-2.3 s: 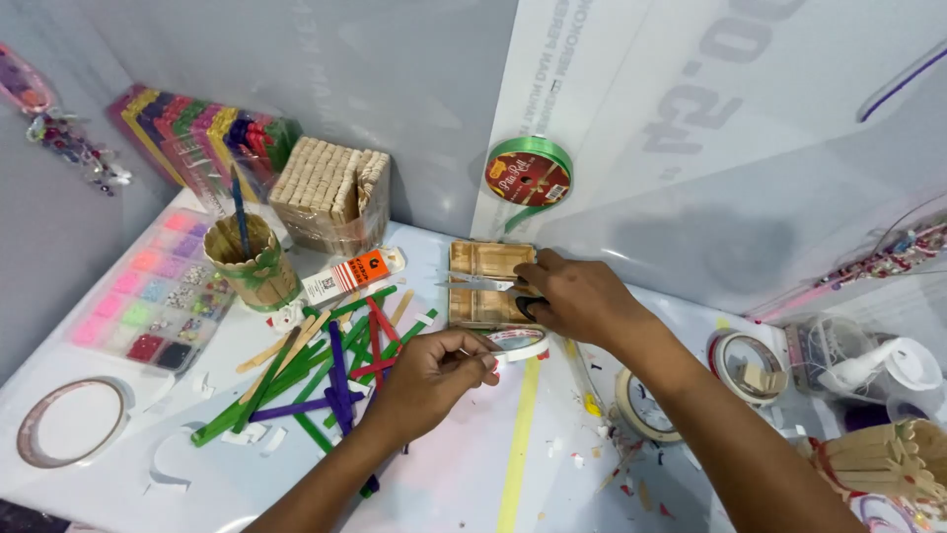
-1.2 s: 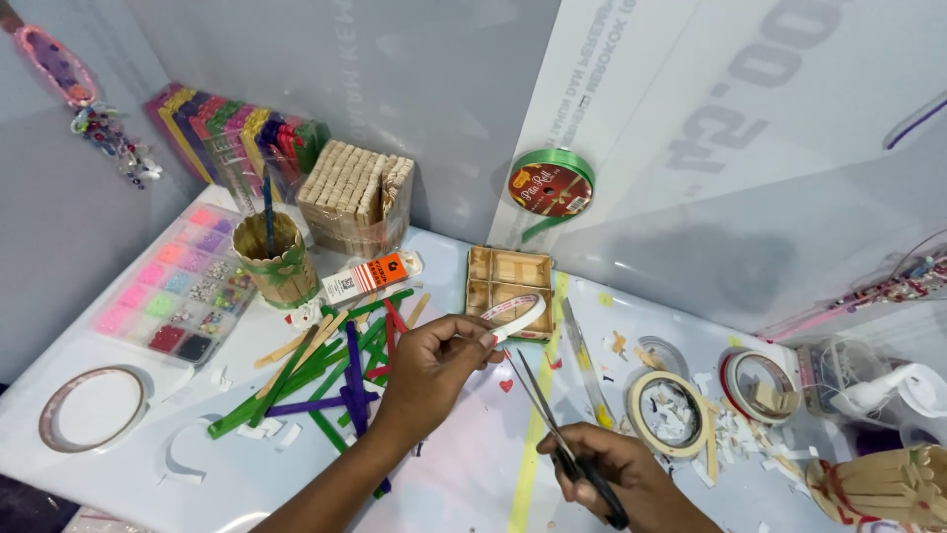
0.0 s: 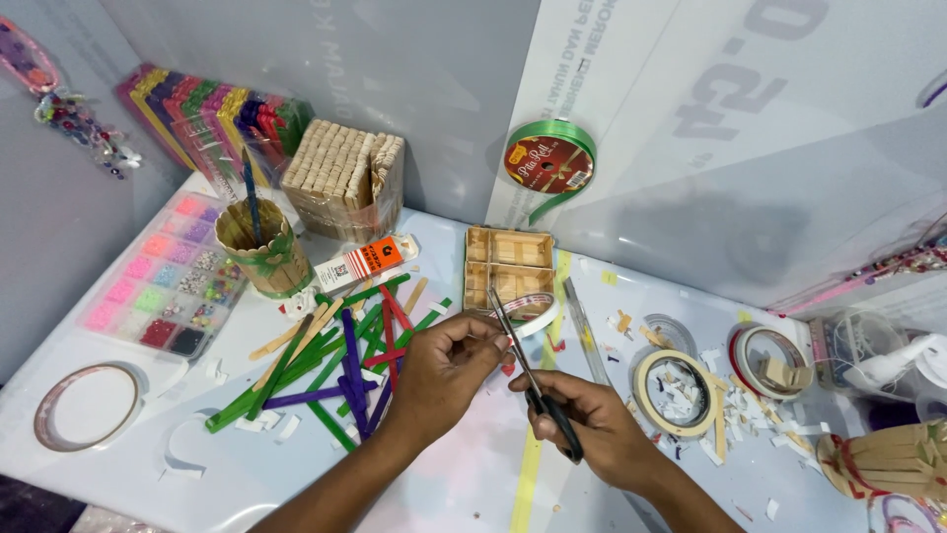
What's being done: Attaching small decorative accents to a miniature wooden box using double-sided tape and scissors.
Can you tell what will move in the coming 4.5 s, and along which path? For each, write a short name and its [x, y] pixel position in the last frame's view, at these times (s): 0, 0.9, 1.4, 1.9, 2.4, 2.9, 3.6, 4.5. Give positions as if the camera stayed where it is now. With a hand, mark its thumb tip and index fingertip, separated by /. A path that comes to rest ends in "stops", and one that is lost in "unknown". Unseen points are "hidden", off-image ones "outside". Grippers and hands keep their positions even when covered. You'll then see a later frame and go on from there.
black-handled scissors: [533, 382] [527, 378] [540, 378] [592, 351] [573, 359] [530, 378] [525, 375] [535, 377]
white double-sided tape roll: [525, 314] [523, 311] [527, 315] [498, 297] [485, 308] stops
small red heart accent: [509, 349] [505, 349] [508, 341] [511, 334] [514, 327] [517, 338] [513, 342] [509, 341]
left hand: [505, 340]/[507, 355] [502, 339]/[504, 347] [506, 343]/[509, 351] [506, 339]/[507, 335] [510, 332]/[512, 322] [516, 344]/[518, 338] [512, 343]/[514, 340] [508, 340]/[509, 336]
right hand: [534, 416]/[511, 387] [528, 417]/[511, 382] [569, 415]/[517, 393] [614, 388]/[561, 359] [567, 392]/[547, 353] [525, 415]/[506, 373] [515, 419]/[506, 383] [537, 419]/[514, 381]

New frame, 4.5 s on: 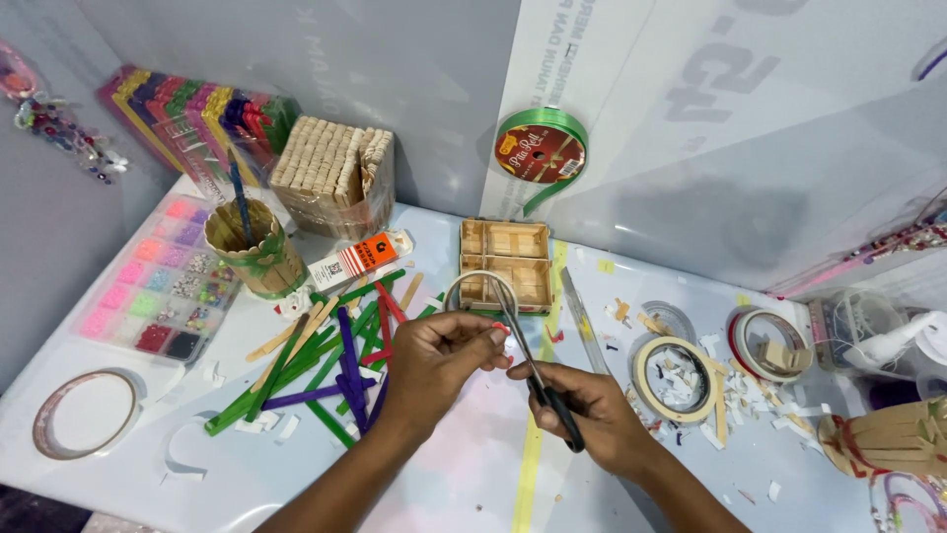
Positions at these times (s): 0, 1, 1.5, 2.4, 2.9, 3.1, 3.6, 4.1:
black-handled scissors: [533, 370] [530, 375] [526, 375] [556, 333] [538, 341] [530, 339] [583, 321] [642, 313]
small red heart accent: [505, 335] [503, 337] [501, 335] [503, 417] stops
left hand: [504, 334]/[505, 330] [508, 343]/[508, 346] [504, 341]/[504, 344] [483, 410]/[499, 421] [518, 353]/[507, 333] [511, 339]/[511, 345] [471, 305]/[475, 311] [533, 440]/[590, 449]
right hand: [536, 412]/[512, 375] [534, 418]/[508, 383] [527, 417]/[508, 379] [562, 361]/[579, 301] [552, 351]/[556, 300] [546, 359]/[549, 300] [587, 348]/[606, 289] [644, 351]/[667, 289]

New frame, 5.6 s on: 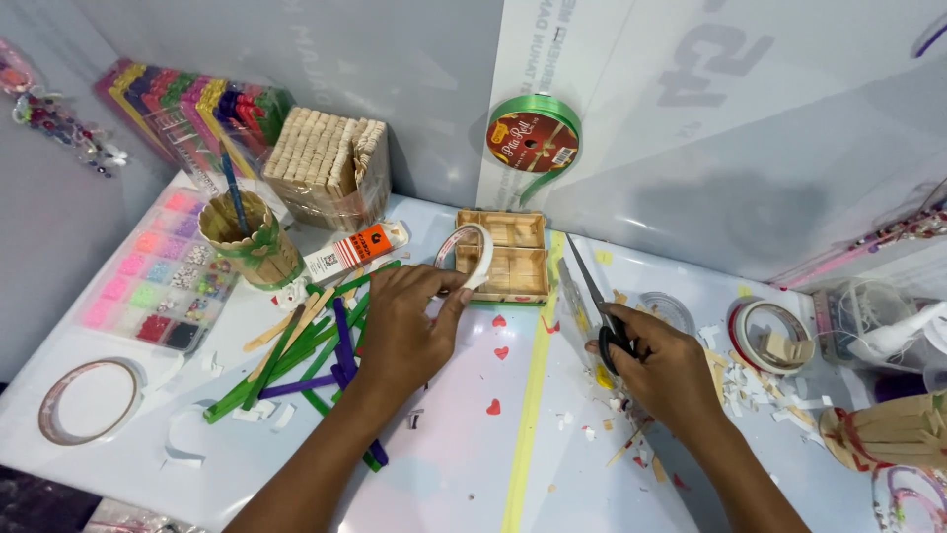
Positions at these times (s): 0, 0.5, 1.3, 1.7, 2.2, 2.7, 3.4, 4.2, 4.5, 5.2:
black-handled scissors: [602, 308] [595, 319] [588, 319] [582, 331] [542, 308] [526, 334] [514, 357] [525, 343] [516, 393] [525, 412]
white double-sided tape roll: [465, 258] [446, 274] stops
small red heart accent: [493, 407] [493, 407] [491, 408] [505, 331] [507, 325] [494, 315] [495, 315] [480, 302] [461, 294] [511, 329]
left hand: [464, 294]/[467, 286] [461, 306]/[461, 291] [489, 408]/[495, 399] [503, 332]/[504, 319] [503, 330]/[504, 302] [490, 315]/[489, 300] [490, 316]/[474, 299] [479, 303]/[461, 294] [459, 296]/[442, 289] [510, 334]/[485, 329]
right hand: [612, 348]/[607, 306] [604, 354]/[599, 316] [600, 355]/[596, 318] [565, 370]/[576, 321] [517, 351]/[531, 296] [510, 376]/[518, 323] [510, 397]/[497, 358] [509, 376]/[509, 338] [540, 423]/[522, 385] [521, 329]/[517, 334]

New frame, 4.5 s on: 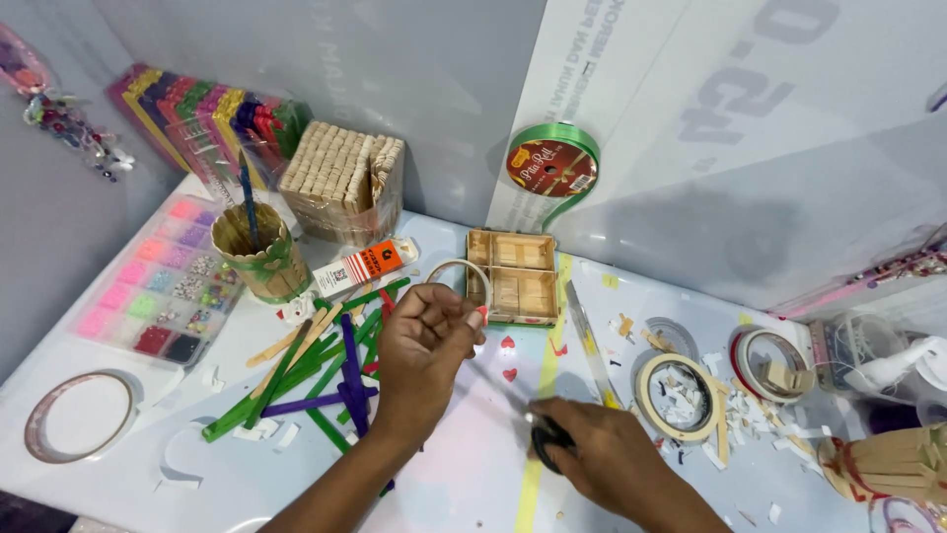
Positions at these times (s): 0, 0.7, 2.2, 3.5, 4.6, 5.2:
black-handled scissors: [525, 415] [539, 434] stops
small red heart accent: [481, 315] [529, 352] [522, 347] [525, 362] stops
clear and yellow craft knife: [590, 345] [590, 345] [612, 304] [568, 355] stops
left hand: [477, 317]/[460, 309] [529, 357]/[504, 351] [516, 343]/[522, 351] [520, 355]/[528, 371] stops
right hand: [548, 446]/[531, 407] [538, 351]/[532, 356] [606, 309]/[597, 292] [557, 365]/[541, 357] [552, 373]/[540, 361] [554, 375]/[543, 356]

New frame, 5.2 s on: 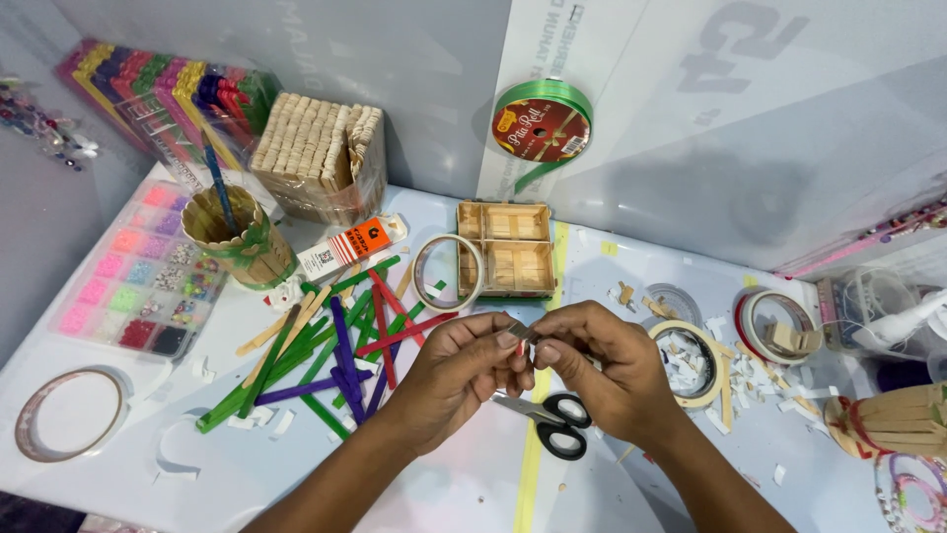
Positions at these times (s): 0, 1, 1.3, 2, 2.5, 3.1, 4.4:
right hand: [545, 354]/[534, 334] [536, 349]/[533, 328] [538, 350]/[531, 328] [544, 345]/[545, 327] [547, 357]/[559, 354] [546, 358]/[552, 353] [543, 356]/[551, 351]

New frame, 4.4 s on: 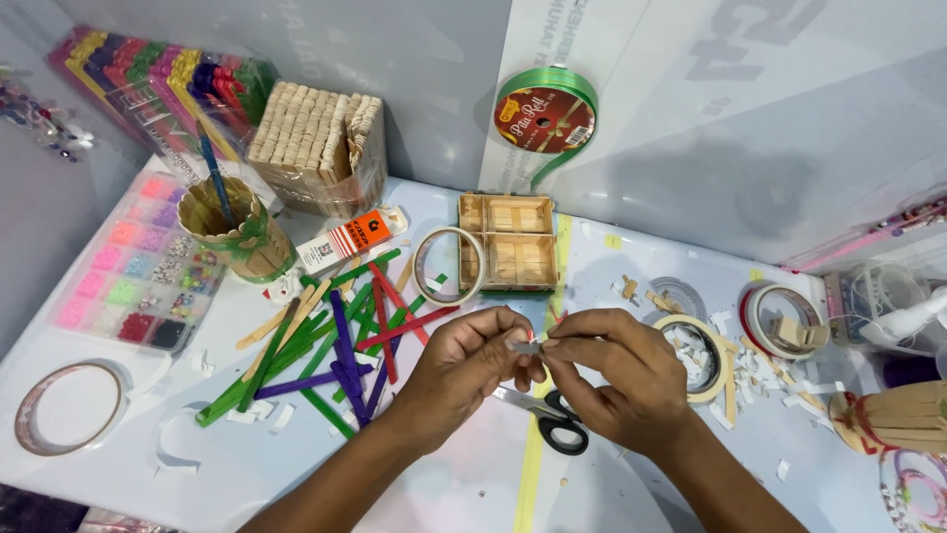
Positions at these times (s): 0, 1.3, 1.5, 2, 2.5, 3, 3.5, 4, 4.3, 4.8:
clear and yellow craft knife: [555, 346] [563, 339] [593, 330] [590, 319] [590, 327] [588, 324] [592, 327] [589, 329] [584, 331] [592, 330]
left hand: [520, 337]/[533, 343] [518, 330]/[529, 339] [519, 331]/[526, 344] [521, 330]/[528, 336] [525, 333]/[526, 344] [511, 322]/[518, 328] [512, 321]/[517, 330] [522, 327]/[521, 333] [526, 336]/[522, 339] [509, 318]/[515, 328]
right hand: [546, 353]/[554, 347] [545, 339]/[549, 341] [557, 329]/[566, 332] [550, 337]/[535, 307] [538, 342]/[534, 337] [541, 333]/[543, 341] [536, 336]/[535, 334] [537, 331]/[540, 338] [540, 333]/[543, 342] [551, 326]/[533, 327]

